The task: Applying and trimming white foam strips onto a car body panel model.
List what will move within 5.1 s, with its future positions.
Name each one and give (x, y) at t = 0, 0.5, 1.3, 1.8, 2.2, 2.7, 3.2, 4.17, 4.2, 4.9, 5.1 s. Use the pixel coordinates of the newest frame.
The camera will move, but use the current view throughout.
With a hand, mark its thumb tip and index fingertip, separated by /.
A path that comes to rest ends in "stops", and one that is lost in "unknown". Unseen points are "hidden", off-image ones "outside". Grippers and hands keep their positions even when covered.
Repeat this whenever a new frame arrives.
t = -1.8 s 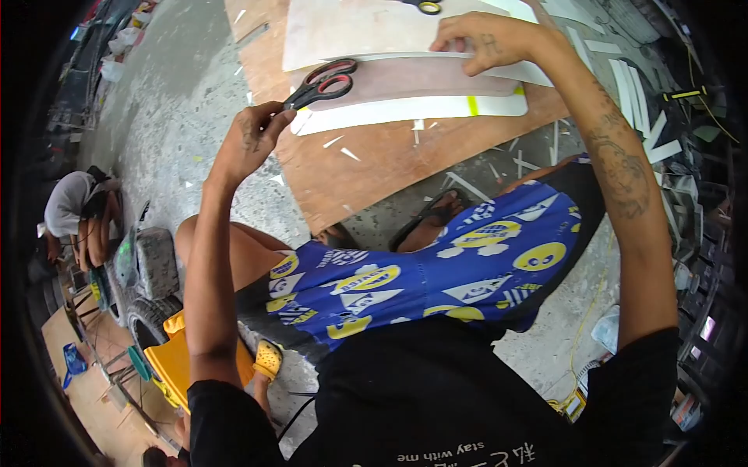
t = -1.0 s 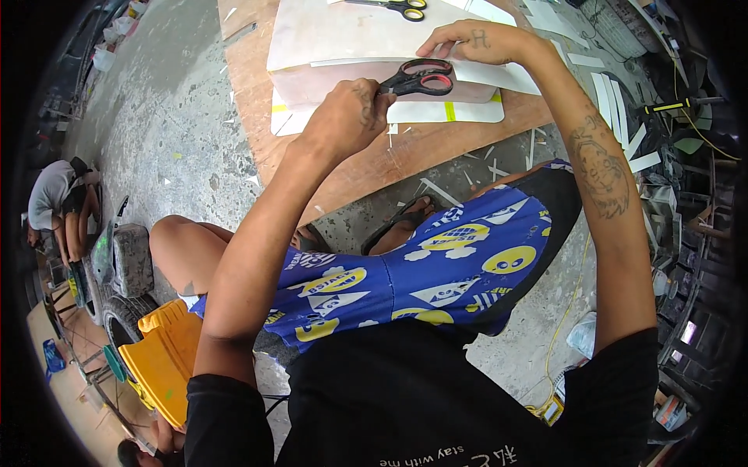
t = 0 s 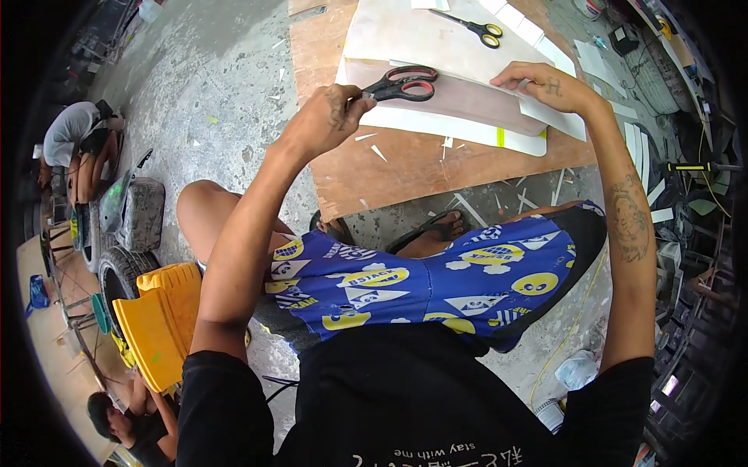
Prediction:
large scissors with black and red handles: (380, 90) (336, 103) (395, 174) stops
left hand: (370, 100)/(357, 107) (327, 118)/(322, 117) (431, 56)/(436, 53) (472, 91)/(467, 81) (471, 93)/(466, 82) (410, 72)/(400, 65) (403, 80)/(385, 66) (500, 103)/(477, 85) (501, 104)/(478, 85) (394, 78)/(375, 66) (385, 56)/(371, 56)
right hand: (531, 87)/(497, 83) (526, 87)/(498, 82) (510, 99)/(487, 100) (494, 103)/(489, 101) (491, 98)/(490, 98) (493, 98)/(496, 98) (496, 99)/(498, 100) (507, 113)/(504, 113) (507, 113)/(504, 113) (500, 99)/(488, 103) (503, 98)/(490, 102)

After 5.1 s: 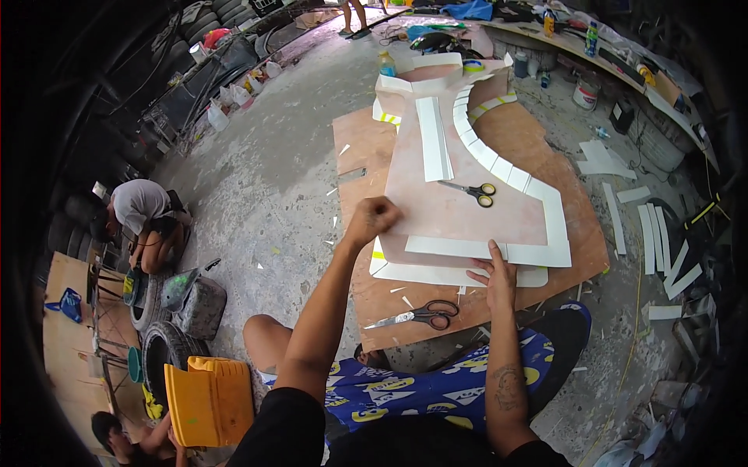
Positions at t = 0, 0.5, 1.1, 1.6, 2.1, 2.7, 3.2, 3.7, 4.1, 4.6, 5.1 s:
pink car body panel model: (453, 175) (453, 175) (453, 175) (453, 175) (453, 175) (453, 175) (459, 172) (468, 159) stops
long white foam strip: (616, 218) (616, 218) (616, 218) (616, 218) (613, 213) (630, 252) (679, 275) (634, 245) (563, 317) (531, 312) (516, 290)
left hand: (404, 222)/(394, 222) (368, 204)/(365, 200) (361, 201)/(363, 202) (324, 234)/(326, 214) (304, 222)/(303, 227) (367, 223)/(362, 217) (402, 216)/(392, 212) (467, 217)/(450, 222) (475, 251)/(474, 246) (401, 314)/(402, 293) (476, 333)/(476, 292)
right hand: (491, 243)/(486, 246) (468, 266)/(462, 267) (629, 320)/(623, 319) (609, 274)/(608, 276) (609, 255)/(617, 252) (645, 295)/(645, 294) (716, 303)/(715, 290) (729, 277)/(725, 253) (695, 299)/(690, 282) (564, 272)/(560, 266) (549, 247)/(544, 244)

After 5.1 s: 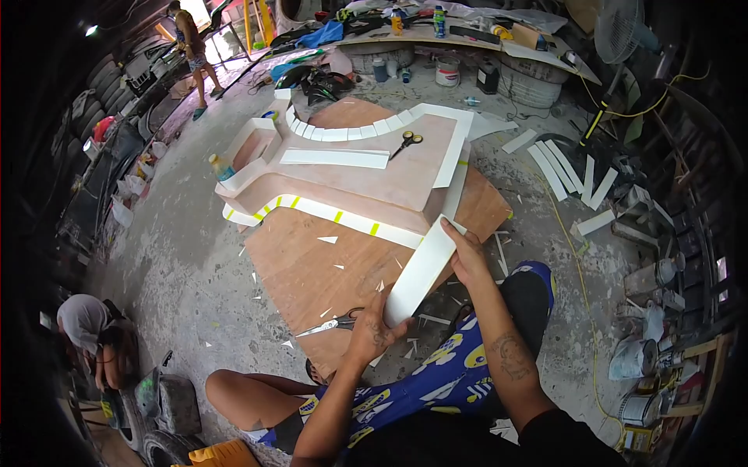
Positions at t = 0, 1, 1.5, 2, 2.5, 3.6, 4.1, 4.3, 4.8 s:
long white foam strip: (422, 270) (397, 263) (387, 285) (416, 276) (420, 266) stops
left hand: (411, 322)/(395, 287) (378, 255)/(376, 250) (366, 299)/(368, 294) (389, 329)/(383, 328) (393, 319)/(389, 323) (396, 316)/(396, 318) stops
right hand: (444, 221)/(441, 220) (376, 237)/(374, 235) (446, 260)/(441, 278) (450, 211)/(446, 210) (459, 197)/(451, 196) (455, 191)/(449, 192) stops

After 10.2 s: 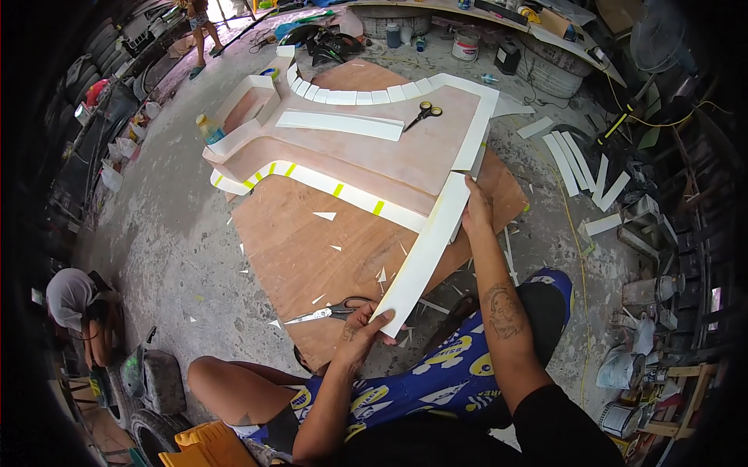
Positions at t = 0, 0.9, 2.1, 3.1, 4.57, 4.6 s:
long white foam strip: (427, 255) (422, 254) (423, 255) (424, 255) (407, 268) (407, 269)
left hand: (391, 310)/(391, 312) (388, 311)/(388, 312) (387, 311)/(388, 312) (387, 311)/(387, 313) (333, 329)/(318, 319) (331, 330)/(314, 320)
right hand: (468, 174)/(459, 174) (465, 174)/(457, 174) (466, 174)/(458, 174) (468, 175)/(460, 175) (408, 221)/(401, 222) (402, 225)/(396, 225)

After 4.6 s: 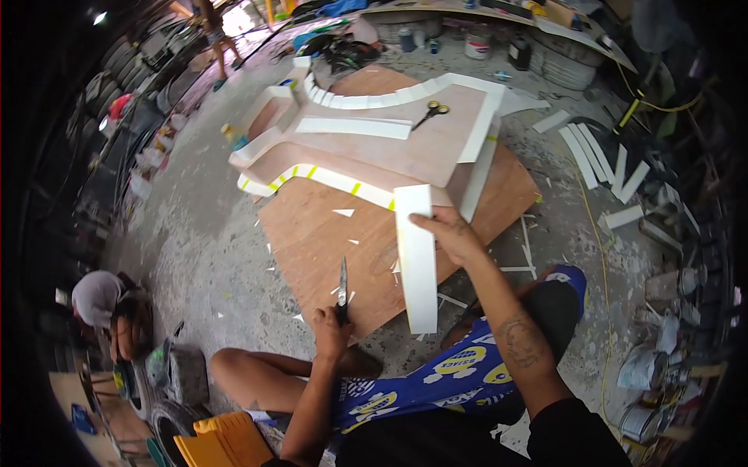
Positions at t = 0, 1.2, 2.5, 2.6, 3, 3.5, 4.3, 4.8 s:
large scissors with black and red handles: (342, 302) (332, 304) (332, 305) (334, 302) (350, 280) (340, 273) stops
long white foam strip: (417, 259) (391, 293) (398, 286) (407, 279) (451, 260) (454, 255) (437, 242) (433, 251)
left hand: (350, 322)/(335, 313) (335, 326)/(324, 325) (336, 323)/(324, 321) (336, 322)/(325, 318) (349, 303)/(339, 293) (331, 294)/(323, 285) (432, 219)/(434, 230) (432, 223)/(432, 233)
right hand: (411, 217)/(407, 218) (374, 254)/(373, 259) (385, 249)/(385, 253) (398, 237)/(395, 241) (455, 212)/(450, 214) (460, 205)/(456, 206) (461, 186)/(458, 187) (465, 178)/(462, 182)

